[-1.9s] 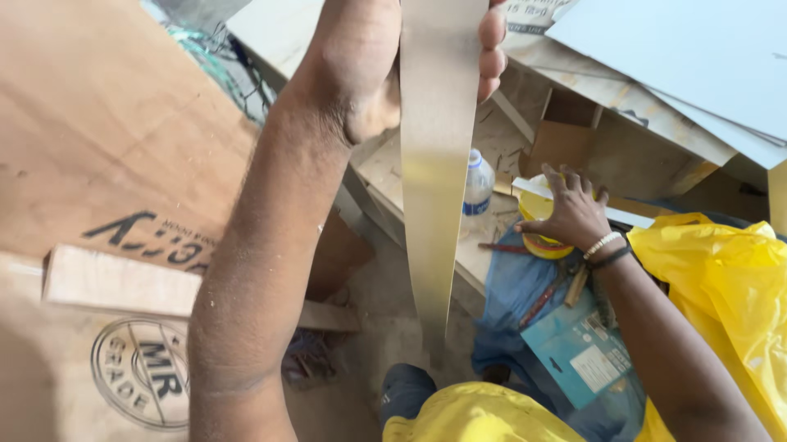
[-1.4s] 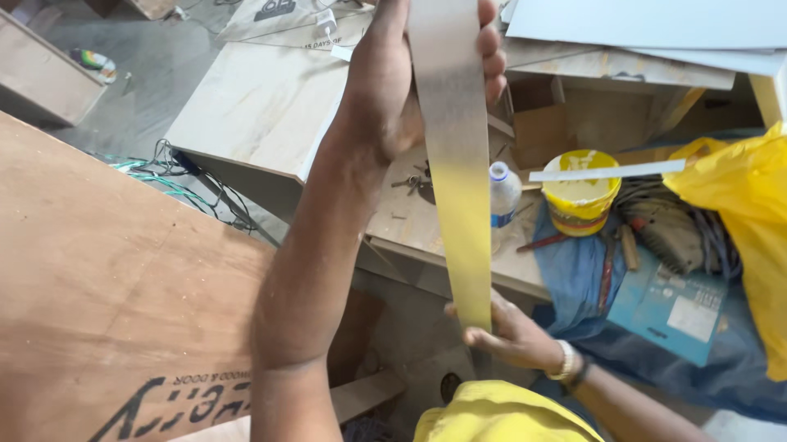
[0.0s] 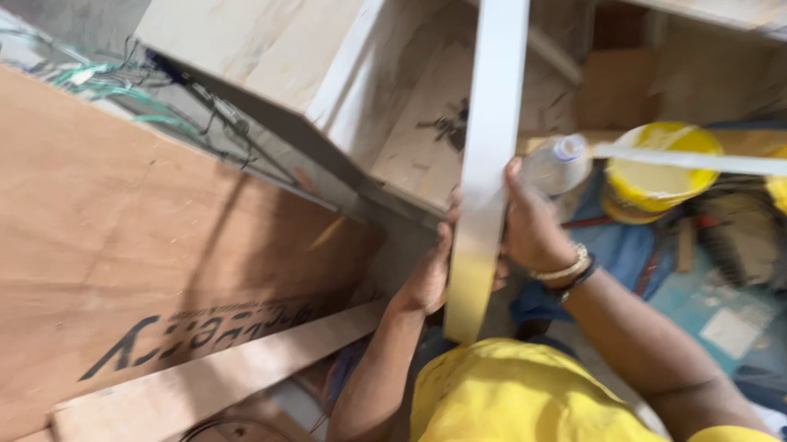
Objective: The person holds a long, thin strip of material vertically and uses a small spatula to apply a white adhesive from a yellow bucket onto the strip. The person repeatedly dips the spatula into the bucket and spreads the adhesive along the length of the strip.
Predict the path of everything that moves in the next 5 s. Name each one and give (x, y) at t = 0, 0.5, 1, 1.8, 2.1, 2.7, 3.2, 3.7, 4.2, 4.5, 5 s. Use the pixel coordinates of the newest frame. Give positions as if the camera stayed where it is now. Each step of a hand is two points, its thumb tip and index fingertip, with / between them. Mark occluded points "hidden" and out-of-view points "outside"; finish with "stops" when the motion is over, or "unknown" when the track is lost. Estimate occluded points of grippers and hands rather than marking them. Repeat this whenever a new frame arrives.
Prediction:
long glossy laminate strip: (489, 153) (466, 238) (401, 229) (542, 123) (524, 104) (518, 106) (515, 114) (464, 100) (414, 103) (428, 105) (443, 100)
flat white spatula: (695, 160) (695, 160) (695, 160) (695, 160) (695, 160) (716, 184) (653, 165) (686, 157) stops
clear plastic water bottle: (553, 172) (553, 172) (553, 172) (553, 172) (553, 172) (553, 172) (553, 172) (553, 172) (514, 59) (513, 43) (538, 48)
left hand: (439, 232)/(499, 248) (427, 335)/(407, 312) (359, 348)/(342, 325) (505, 101)/(563, 139) (487, 118)/(531, 151) (479, 132)/(523, 160) (477, 133)/(521, 162) (426, 129)/(474, 151) (381, 139)/(430, 157) (393, 138)/(441, 158) (405, 130)/(453, 152)

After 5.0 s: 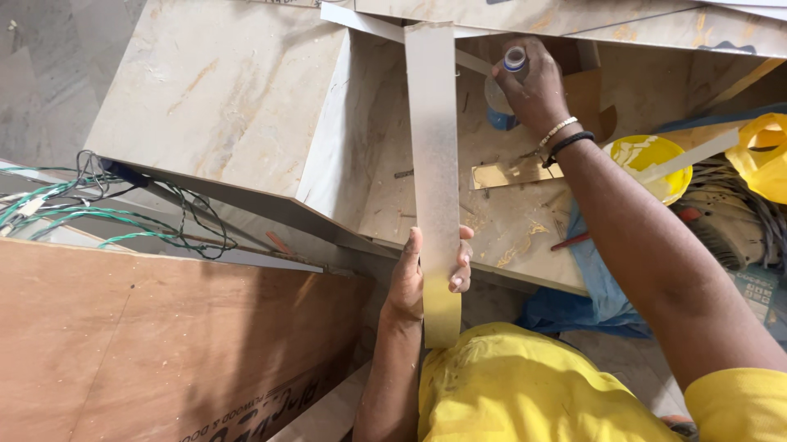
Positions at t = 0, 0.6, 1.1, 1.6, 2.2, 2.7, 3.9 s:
long glossy laminate strip: (437, 184) (460, 181) (497, 156) (522, 188) (530, 180) (540, 190) (555, 189)
flat white spatula: (691, 156) (691, 156) (663, 163) (637, 169) (649, 159) (644, 178) (669, 206)
clear plastic water bottle: (505, 93) (517, 86) (543, 85) stops
left hand: (408, 229)/(465, 234) (432, 217)/(486, 224) (460, 201)/(513, 220) (487, 208)/(535, 227) (493, 214)/(543, 232) (504, 216)/(554, 237) (520, 207)/(567, 230)
right hand: (498, 67)/(511, 53) (500, 90)/(530, 47) (665, 152)/(668, 155) (650, 163)/(642, 161) (669, 154)/(664, 153) (657, 173)/(644, 177) (706, 242)/(706, 230)

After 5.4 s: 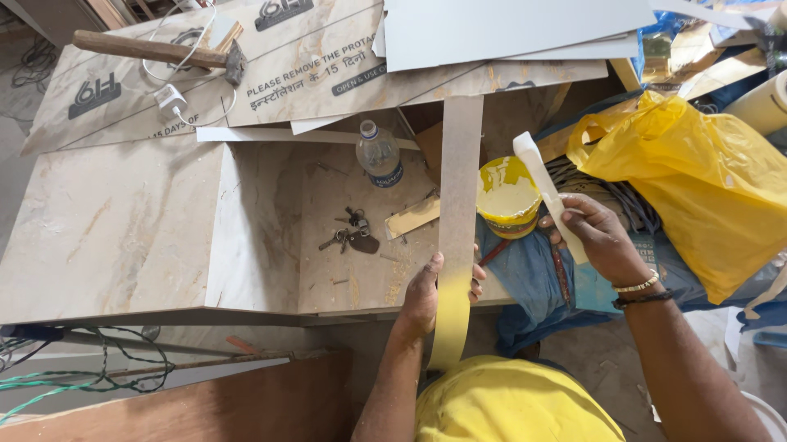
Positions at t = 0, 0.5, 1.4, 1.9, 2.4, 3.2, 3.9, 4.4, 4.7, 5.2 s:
long glossy laminate strip: (457, 233) (475, 235) (476, 230) (480, 229) (482, 231) (485, 229) (484, 225) (483, 240) (499, 255) (567, 281)
flat white spatula: (548, 196) (521, 131) (532, 197) (526, 176) (551, 213) (555, 140) (531, 142) (586, 92) (593, 204) (665, 204)
left hand: (434, 252)/(473, 250) (451, 257)/(490, 258) (453, 249)/(497, 247) (456, 244)/(500, 247) (458, 242)/(502, 242) (456, 244)/(504, 246) (455, 240)/(502, 245) (457, 242)/(498, 259) (470, 255)/(515, 272) (525, 291)/(569, 312)
right hand: (563, 215)/(550, 203) (555, 168)/(545, 152) (579, 231)/(572, 210) (568, 220)/(567, 200) (595, 249)/(596, 233) (593, 185)/(594, 172) (591, 172)/(583, 158) (627, 154)/(630, 134) (624, 262)/(636, 244) (678, 274)/(692, 257)

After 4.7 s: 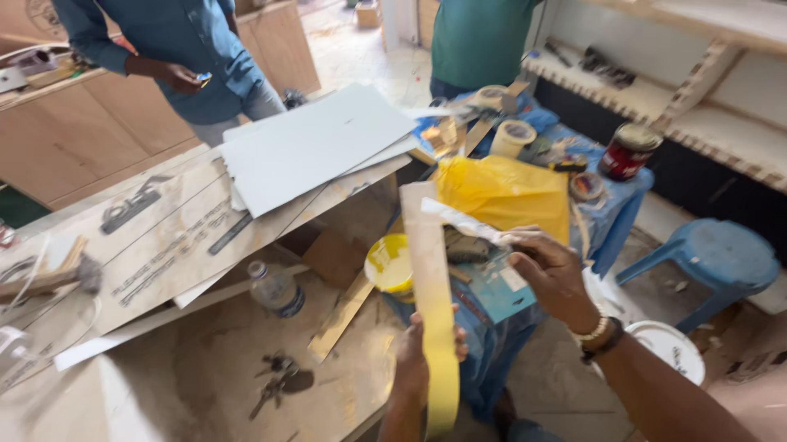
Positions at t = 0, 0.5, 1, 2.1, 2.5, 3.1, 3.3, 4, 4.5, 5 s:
long glossy laminate strip: (433, 301) (490, 288) (507, 285) (500, 286) (488, 280) (475, 272) (465, 271) (444, 287) (464, 286) (468, 288)
flat white spatula: (470, 225) (508, 202) (518, 243) (509, 190) (542, 223) (479, 212) (458, 208) (462, 216) (470, 251) (509, 256)
left hand: (412, 314)/(453, 308) (469, 314)/(507, 312) (490, 301)/(524, 300) (479, 305)/(516, 305) (471, 298)/(505, 298) (461, 296)/(490, 293) (454, 303)/(485, 294) (430, 310)/(462, 300) (441, 297)/(479, 306) (445, 296)/(479, 317)
right hand: (512, 251)/(511, 236) (544, 239)/(543, 225) (550, 273)/(548, 257) (543, 226)/(544, 211) (573, 252)/(572, 241) (447, 230)/(443, 224) (469, 250)/(465, 244) (508, 246)/(504, 233) (496, 286)/(493, 268) (530, 287)/(531, 274)

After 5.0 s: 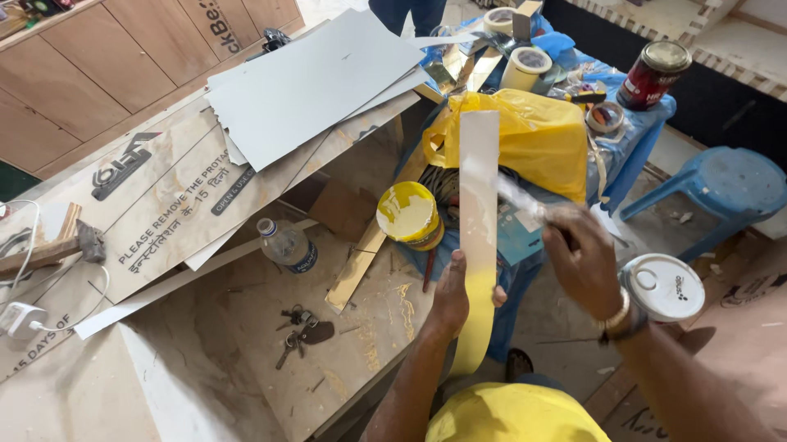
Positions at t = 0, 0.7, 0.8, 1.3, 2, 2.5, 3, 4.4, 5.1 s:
long glossy laminate strip: (478, 239) (505, 230) (514, 228) (533, 218) (478, 232) (460, 220) (477, 195) (386, 224) (379, 225)
flat white spatula: (523, 203) (531, 248) (547, 247) (521, 225) (499, 192) (511, 256) (485, 157) (483, 173) (456, 177)
left hand: (455, 250)/(491, 268) (481, 237)/(522, 257) (490, 235)/(529, 253) (512, 231)/(535, 233) (490, 298)/(502, 297) (481, 287)/(489, 277) (510, 263)/(519, 260) (437, 289)/(457, 287) (440, 282)/(461, 279)
right hand: (547, 234)/(547, 219) (561, 280)/(560, 263) (580, 282)/(579, 264) (546, 250)/(552, 232) (533, 229)/(530, 211) (550, 273)/(549, 260) (525, 172)/(516, 160) (518, 207)/(512, 198) (437, 173)/(437, 174)

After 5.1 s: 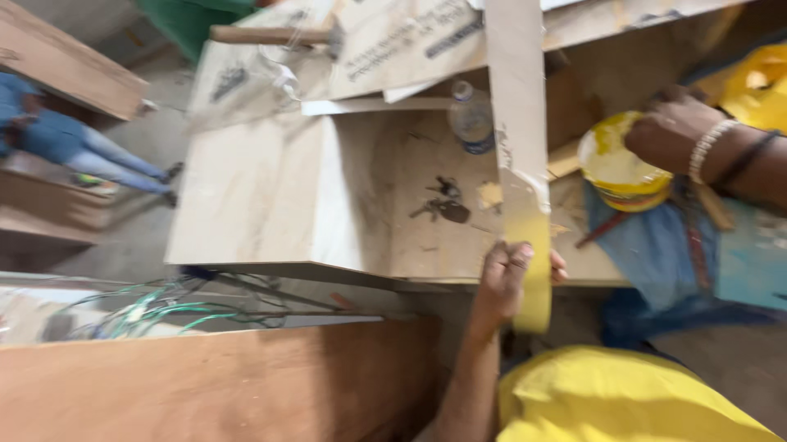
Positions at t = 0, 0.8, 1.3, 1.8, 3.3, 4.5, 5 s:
long glossy laminate strip: (521, 153) (524, 141) (528, 136) (534, 143) (523, 125) (492, 132) (494, 132)
flat white spatula: (658, 165) (625, 148) (659, 162) (645, 166) (568, 160) (537, 114) (491, 154)
left hand: (529, 246)/(552, 260) (521, 236)/(541, 247) (519, 234)/(535, 241) (539, 225)/(556, 226) (531, 220)/(548, 227) (503, 232)/(516, 225) (503, 232)/(518, 224)
right hand: (644, 146)/(645, 147) (638, 145)/(634, 141) (700, 181)/(694, 178) (675, 194)/(656, 204) (622, 185)/(610, 189) (590, 148)/(571, 129) (551, 178)/(535, 156)

